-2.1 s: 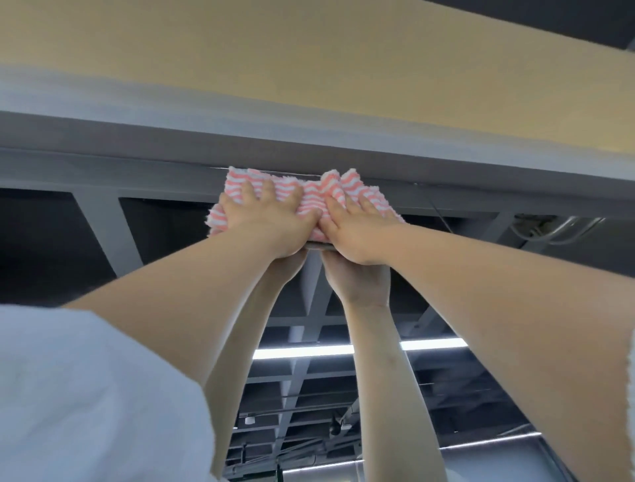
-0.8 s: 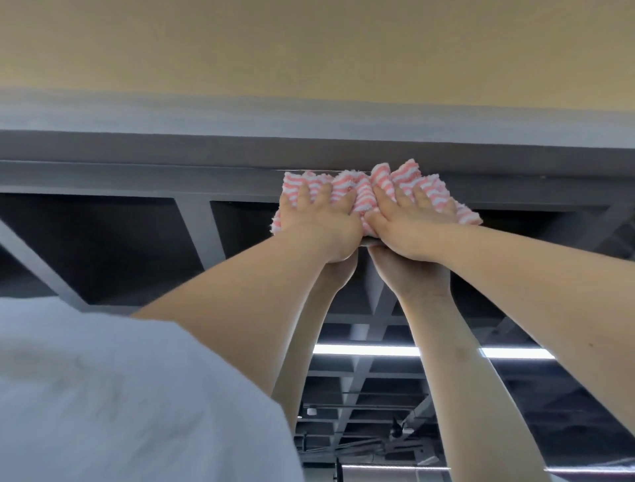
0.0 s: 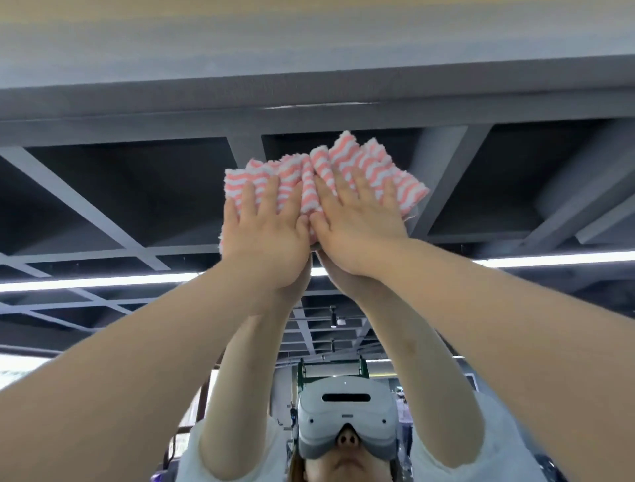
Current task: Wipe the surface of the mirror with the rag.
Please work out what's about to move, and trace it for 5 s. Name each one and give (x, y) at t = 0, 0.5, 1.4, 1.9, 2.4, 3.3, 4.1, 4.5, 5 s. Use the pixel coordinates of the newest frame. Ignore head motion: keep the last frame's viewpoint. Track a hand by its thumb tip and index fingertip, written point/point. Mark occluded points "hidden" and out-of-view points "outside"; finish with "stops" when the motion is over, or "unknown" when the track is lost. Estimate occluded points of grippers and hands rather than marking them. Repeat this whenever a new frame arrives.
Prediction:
pink and white striped rag: (315, 189) (313, 244) outside outside outside outside outside outside (588, 352)
left hand: (301, 208)/(296, 172) (316, 280)/(290, 243) outside outside outside outside outside outside (598, 421)/(543, 335)
right hand: (315, 204)/(317, 163) (317, 279)/(311, 223) outside outside outside outside outside outside (631, 416)/(588, 325)

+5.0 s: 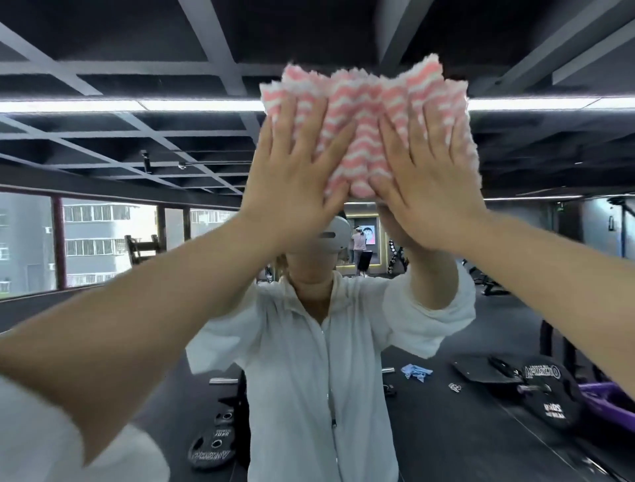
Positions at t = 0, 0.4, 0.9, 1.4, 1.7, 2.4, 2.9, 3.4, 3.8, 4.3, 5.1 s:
pink and white striped rag: (365, 129) (407, 308) (450, 87) (522, 267) (557, 151) (619, 63) outside outside outside outside (633, 407)
left hand: (349, 175)/(345, 118) (383, 376)/(390, 314) (446, 133)/(431, 74) (502, 319)/(513, 261) (539, 199)/(529, 150) (610, 95)/(608, 33) (632, 258)/outside (626, 429)/outside (605, 478)/(608, 438) outside (604, 408)/(582, 381)
right hand: (368, 170)/(385, 112) (409, 347)/(408, 285) (447, 126)/(470, 60) (518, 300)/(524, 241) (565, 191)/(583, 131) (611, 103)/outside outside outside outside outside outside

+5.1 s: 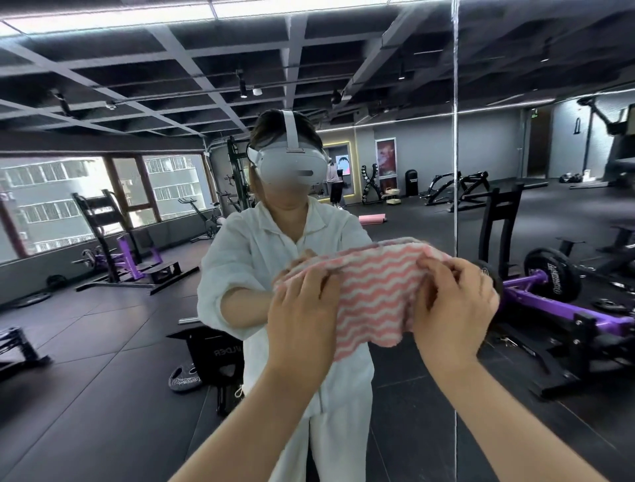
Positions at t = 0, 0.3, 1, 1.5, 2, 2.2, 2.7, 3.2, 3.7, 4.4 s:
pink and white striped rag: (372, 293) (368, 255) (371, 356) (325, 289) (286, 301) (291, 382) (215, 236) (203, 341) (114, 293) (84, 404)
left hand: (326, 297)/(332, 277) (349, 290)/(322, 243) (336, 390)/(355, 344) (297, 323)/(293, 284) (272, 323)/(258, 276) (271, 409)/(267, 369) (194, 257)/(149, 210) (184, 376)/(182, 331) (113, 329)/(65, 291) (77, 428)/(52, 381)
right hand: (430, 280)/(428, 264) (372, 232)/(412, 203) (372, 347)/(399, 307) (325, 282)/(343, 229) (297, 314)/(293, 278) (323, 409)/(300, 376) (231, 241)/(231, 180) (239, 356)/(195, 330) (140, 304)/(127, 268) (129, 420)/(79, 395)

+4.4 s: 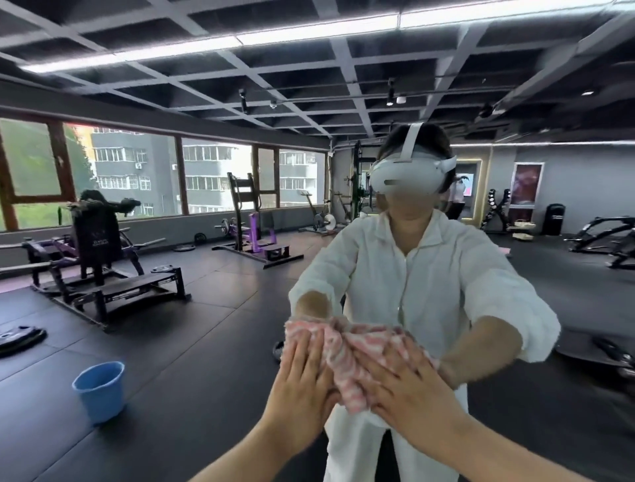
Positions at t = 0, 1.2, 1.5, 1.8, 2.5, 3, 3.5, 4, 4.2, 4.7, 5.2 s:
pink and white striped rag: (347, 362) (196, 240) (170, 254) (166, 367) (296, 235) (382, 17) (282, 76) (368, 124) (318, 134) (215, 271) (133, 345)
left hand: (341, 380)/(333, 333) (176, 265)/(167, 222) (151, 282)/(142, 246) (142, 393)/(142, 362) (281, 254)/(268, 210) (371, 56)/outside (282, 117)/(258, 60) (345, 170)/(342, 114) (306, 182)/(294, 133) (201, 300)/(202, 265) (115, 368)/(128, 337)
right hand: (370, 390)/(347, 352) (211, 255)/(207, 218) (183, 271)/(181, 235) (193, 381)/(163, 352) (303, 261)/(329, 223) (376, 49)/outside (285, 118)/(298, 84) (371, 142)/(388, 106) (317, 166)/(332, 121) (214, 303)/(212, 260) (135, 373)/(129, 336)

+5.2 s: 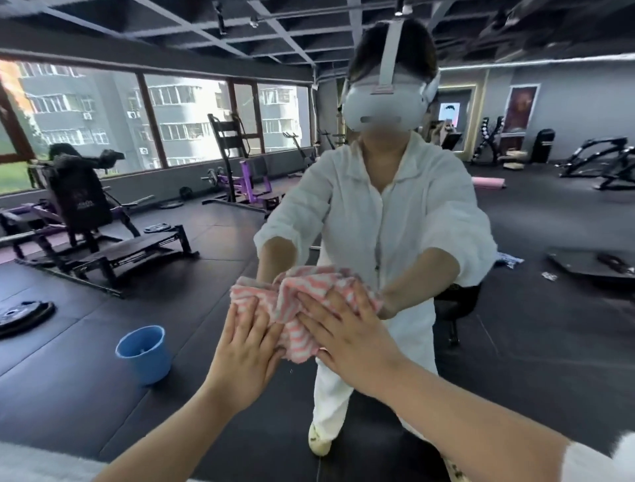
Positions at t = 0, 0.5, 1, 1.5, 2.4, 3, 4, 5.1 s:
pink and white striped rag: (300, 311) (416, 194) (424, 371) (509, 296) outside outside outside (565, 385)
left hand: (285, 339)/(284, 302) (395, 234)/(385, 177) (405, 391)/(400, 347) (483, 324)/(491, 276) outside outside outside (499, 442)/(517, 383)
right hand: (315, 343)/(297, 301) (432, 226)/(446, 169) (450, 403)/(435, 359) (514, 326)/(522, 275) outside outside outside (613, 444)/(593, 387)

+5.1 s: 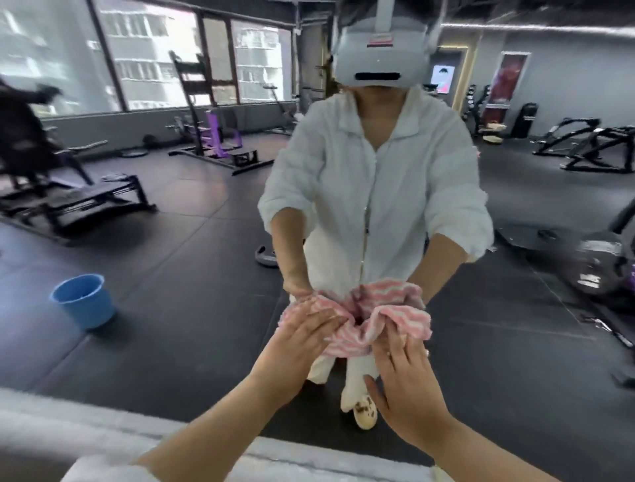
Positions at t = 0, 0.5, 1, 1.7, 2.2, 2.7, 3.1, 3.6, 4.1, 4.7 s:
pink and white striped rag: (357, 328) (73, 292) outside outside outside outside outside outside outside outside
left hand: (297, 372)/(326, 326) (40, 334)/(49, 287) outside outside outside outside outside outside outside outside
right hand: (369, 373)/(373, 330) (105, 327)/(108, 290) outside outside outside outside outside outside outside outside

